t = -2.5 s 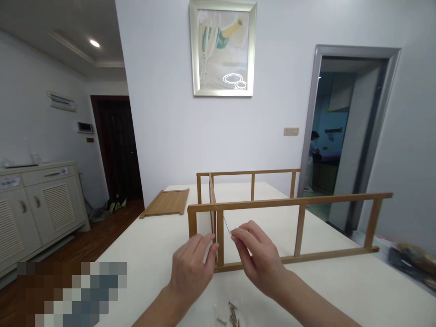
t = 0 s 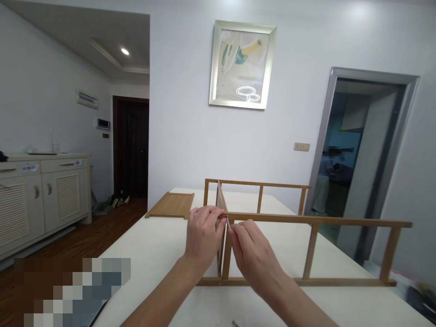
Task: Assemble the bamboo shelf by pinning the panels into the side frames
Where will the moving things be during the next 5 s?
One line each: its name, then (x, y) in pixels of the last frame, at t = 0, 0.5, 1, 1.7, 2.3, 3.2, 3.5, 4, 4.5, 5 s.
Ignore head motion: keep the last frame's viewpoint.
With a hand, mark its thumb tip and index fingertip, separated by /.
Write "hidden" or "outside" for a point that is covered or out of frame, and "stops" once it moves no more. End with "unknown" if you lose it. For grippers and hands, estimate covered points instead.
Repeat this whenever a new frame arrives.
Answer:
metal hex key: (229, 225) (230, 264) (225, 294) (223, 294) stops
left hand: (222, 215)/(225, 213) (216, 233)/(223, 224) (214, 283)/(220, 276) (215, 279)/(218, 279) stops
right hand: (234, 232)/(230, 240) (243, 286)/(230, 273) (238, 310)/(234, 319) (238, 309)/(232, 316) (237, 315)/(232, 320) (240, 317)/(230, 319) (239, 317)/(230, 320) (230, 307)/(227, 321) (228, 307)/(229, 315) (227, 308)/(229, 316)

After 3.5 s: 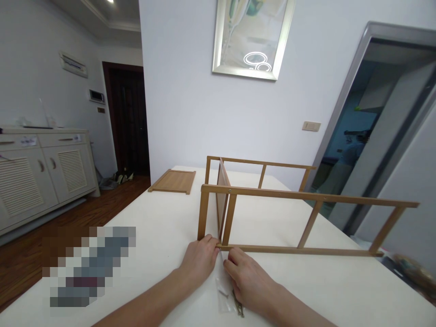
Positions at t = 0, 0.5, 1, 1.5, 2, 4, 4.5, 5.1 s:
metal hex key: (222, 258) (221, 258) (221, 260) (221, 258) (221, 260) (263, 289) (263, 289) hidden
left hand: (216, 246)/(219, 245) (215, 246)/(220, 245) (215, 246)/(220, 246) (215, 246)/(220, 245) (215, 246)/(219, 246) (242, 294)/(244, 288) (203, 220)/(196, 222) (206, 203)/(204, 206)
right hand: (238, 276)/(229, 278) (230, 268)/(226, 278) (228, 268)/(229, 275) (227, 269)/(228, 275) (228, 270)/(229, 276) (320, 296)/(310, 289) unknown

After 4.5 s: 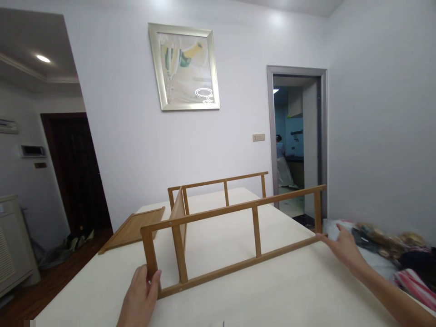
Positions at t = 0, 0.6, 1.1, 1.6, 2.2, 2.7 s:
bamboo shelf frame assembly: (230, 223) (234, 215) (232, 214) (220, 214) (213, 213) (214, 213)
left hand: (159, 268)/(153, 274) (167, 243)/(167, 248) (179, 247)/(177, 237) (261, 285)/(255, 263) (250, 248)/(252, 254) (253, 253)/(253, 260)

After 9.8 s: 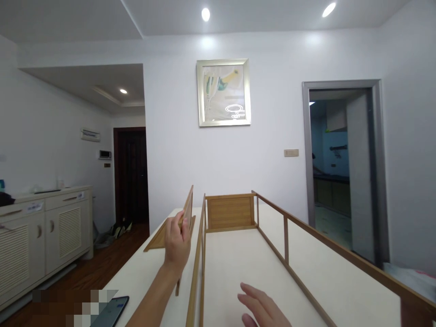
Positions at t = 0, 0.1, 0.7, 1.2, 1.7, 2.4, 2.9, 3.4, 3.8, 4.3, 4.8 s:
bamboo shelf panel: (186, 223) (184, 215) (179, 201) (146, 199) (200, 177) (241, 246) (244, 268) (243, 278) (244, 276) (244, 277) (243, 272)
left hand: (185, 220)/(184, 211) (183, 218)/(182, 208) (166, 214)/(160, 205) (96, 219)/(86, 211) (171, 204)/(158, 200) (189, 217)/(190, 218) (201, 266)/(199, 263) (205, 279)/(205, 270) stops

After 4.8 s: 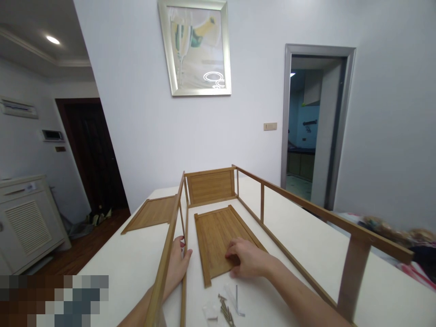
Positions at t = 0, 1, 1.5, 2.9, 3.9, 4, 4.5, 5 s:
bamboo shelf panel: (224, 235) (222, 227) (226, 220) (229, 207) (224, 212) (223, 211) (220, 212) (219, 216)
left hand: (188, 248)/(186, 237) (189, 245)/(186, 237) (190, 245)/(186, 237) (189, 246)/(186, 236) (198, 228)/(192, 219) (197, 228)/(192, 220) (194, 230)/(191, 226) (197, 240)/(189, 239)

